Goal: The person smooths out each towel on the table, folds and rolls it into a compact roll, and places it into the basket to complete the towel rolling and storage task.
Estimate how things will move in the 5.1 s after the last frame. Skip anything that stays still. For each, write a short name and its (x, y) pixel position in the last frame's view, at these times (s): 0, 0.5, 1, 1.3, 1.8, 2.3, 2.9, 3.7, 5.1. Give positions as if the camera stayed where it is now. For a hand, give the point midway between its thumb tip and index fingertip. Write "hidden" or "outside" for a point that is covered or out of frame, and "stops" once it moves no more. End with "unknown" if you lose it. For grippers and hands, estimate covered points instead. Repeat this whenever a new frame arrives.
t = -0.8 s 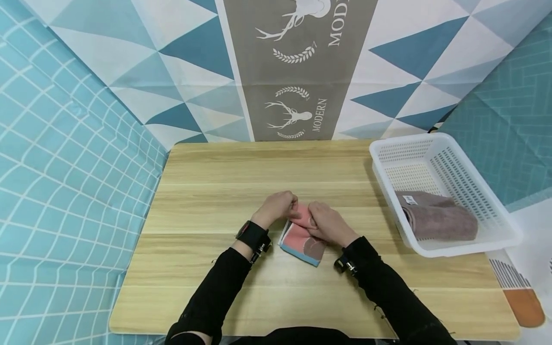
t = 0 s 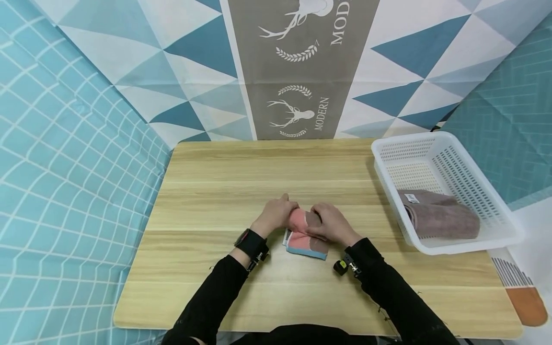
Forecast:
pink patterned towel: (305, 233) (305, 230) (310, 233) (313, 237) (310, 241) (309, 246) (324, 227) (414, 186) (425, 199)
left hand: (294, 222) (298, 222) (300, 236) (299, 239) (301, 245) (304, 250) (315, 232) (405, 187) (408, 197)
right hand: (303, 225) (304, 230) (307, 237) (312, 234) (308, 246) (308, 251) (322, 230) (423, 190) (423, 197)

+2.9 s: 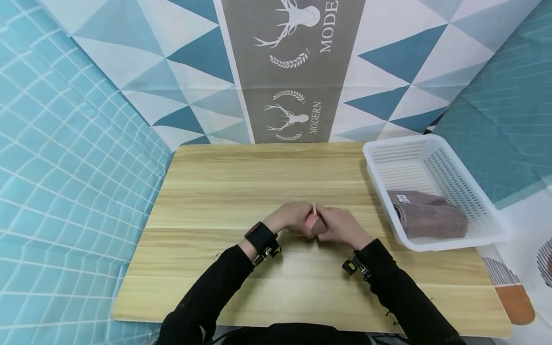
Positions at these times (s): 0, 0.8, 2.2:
pink patterned towel: (315, 224) (400, 185) (414, 199)
left hand: (307, 230) (391, 186) (397, 196)
right hand: (314, 228) (408, 188) (411, 196)

